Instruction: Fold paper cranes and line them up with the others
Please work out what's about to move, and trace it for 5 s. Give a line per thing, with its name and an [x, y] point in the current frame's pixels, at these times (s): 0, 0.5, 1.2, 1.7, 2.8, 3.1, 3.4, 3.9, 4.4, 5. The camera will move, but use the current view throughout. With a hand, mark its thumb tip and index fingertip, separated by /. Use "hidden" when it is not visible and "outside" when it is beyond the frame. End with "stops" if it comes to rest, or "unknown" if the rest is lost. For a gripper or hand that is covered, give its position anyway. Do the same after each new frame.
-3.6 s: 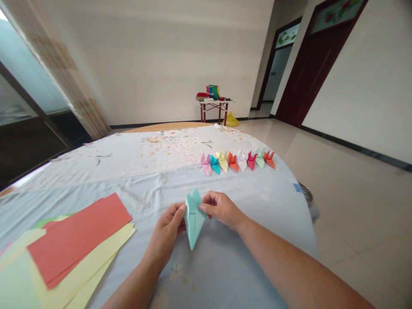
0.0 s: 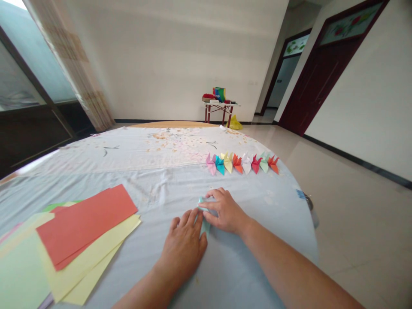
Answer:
right hand: [205, 215]/[199, 207] [204, 212]/[198, 205] [205, 209]/[198, 203] [204, 210]/[198, 203] [204, 207]/[200, 200] [205, 206]/[200, 200] [206, 207]/[200, 202] [208, 209]/[201, 203] [207, 205]/[201, 197] [204, 207]/[201, 204]

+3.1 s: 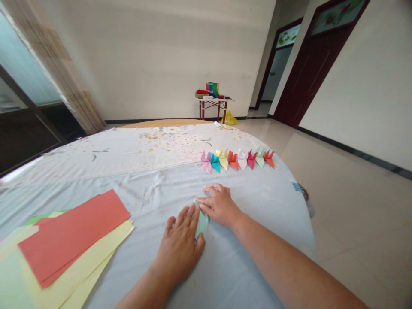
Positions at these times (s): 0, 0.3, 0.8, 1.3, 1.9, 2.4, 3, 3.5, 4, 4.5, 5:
left hand: [198, 234]/[200, 210] [198, 233]/[201, 210] [198, 234]/[203, 211] [199, 234]/[204, 211] [201, 240]/[202, 215] [196, 239]/[197, 220] [199, 252]/[197, 227] [208, 259]/[205, 246] [204, 245]/[200, 232] [205, 246]/[201, 235] [203, 236]/[200, 229]
right hand: [200, 206]/[196, 201] [202, 208]/[196, 202] [204, 209]/[197, 203] [203, 205]/[196, 197] [200, 207]/[196, 204] [196, 213]/[198, 205] [195, 219]/[198, 204] [194, 219]/[197, 204] [196, 220]/[192, 213] [195, 216]/[191, 202] [200, 209]/[205, 210]

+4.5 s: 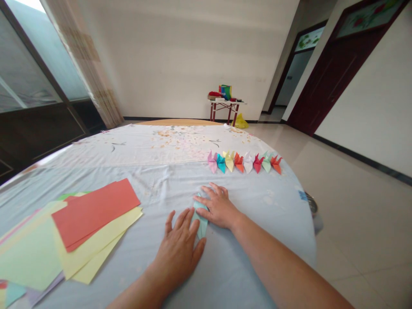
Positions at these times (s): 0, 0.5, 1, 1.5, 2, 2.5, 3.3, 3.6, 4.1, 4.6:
light teal origami paper: [201, 217] [201, 215] [197, 217] [191, 211] [194, 211] [195, 204] [188, 204] [192, 201] [191, 204] [193, 206]
left hand: [204, 238]/[201, 229] [203, 229]/[201, 222] [198, 210]/[193, 203] [194, 206]/[191, 201] [194, 204]/[196, 208] [195, 201]/[198, 201] [194, 201]/[192, 202] [192, 207]/[195, 196] [186, 206]/[187, 191] [185, 201]/[193, 197]
right hand: [198, 211]/[195, 198] [203, 205]/[207, 206] [205, 198]/[197, 194] [200, 203]/[201, 189] [200, 204]/[200, 187] [198, 204]/[199, 206] [200, 209]/[196, 197] [206, 202]/[201, 197] [203, 209]/[197, 204] [201, 210]/[202, 209]

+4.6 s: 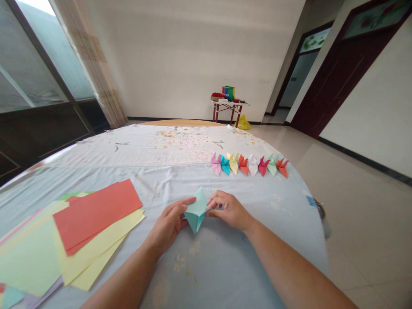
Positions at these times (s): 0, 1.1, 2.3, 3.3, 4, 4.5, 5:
light teal origami paper: [197, 210] [197, 209] [203, 217] [196, 220] [197, 225] [199, 224] [198, 230]
left hand: [189, 205]/[197, 200] [193, 214]/[195, 203] [203, 209]/[198, 205] [199, 207]/[200, 207] [200, 206]/[199, 214] [200, 205]/[198, 201] [199, 206]/[199, 204]
right hand: [205, 215]/[206, 213] [207, 214]/[198, 200] [205, 205]/[205, 202] [205, 208]/[202, 207] [202, 216]/[203, 212] [203, 215]/[204, 212] [203, 218]/[204, 216]

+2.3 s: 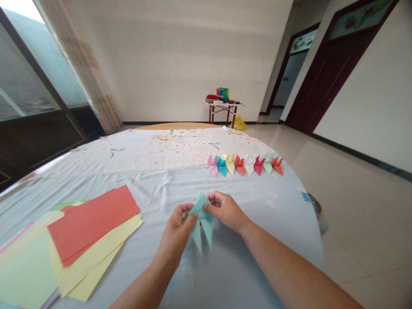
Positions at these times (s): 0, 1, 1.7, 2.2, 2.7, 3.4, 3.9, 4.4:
light teal origami paper: [201, 219] [194, 222] [195, 227] [196, 226] [196, 232] [196, 231] [195, 233] [193, 228]
left hand: [200, 211]/[195, 207] [197, 209]/[198, 209] [197, 208]/[197, 216] [197, 207]/[195, 203] [196, 208]/[196, 207] [194, 204]/[195, 207] stops
right hand: [202, 207]/[202, 204] [202, 210]/[199, 209] [199, 218]/[200, 214] [200, 217]/[202, 214] [200, 220]/[202, 218] [200, 219]/[203, 219] [199, 223]/[201, 221] [201, 212]/[203, 212]

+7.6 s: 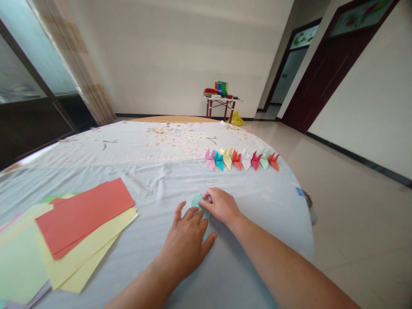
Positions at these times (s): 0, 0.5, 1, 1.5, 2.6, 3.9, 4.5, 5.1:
light teal origami paper: [199, 207] [200, 207] [200, 208] [201, 209] [201, 217] [202, 215] [201, 218] [200, 205]
left hand: [215, 233]/[210, 230] [216, 233]/[210, 231] [212, 229]/[211, 227] [214, 241]/[214, 234] [197, 214]/[197, 211] [205, 234]/[207, 225] [193, 215]/[192, 218] [194, 203]/[192, 207]
right hand: [202, 203]/[205, 200] [200, 196]/[205, 196] [203, 207]/[208, 206] [204, 212]/[208, 209] [204, 213]/[199, 203] [203, 213]/[199, 204] [204, 211]/[202, 200] [204, 199]/[205, 192]

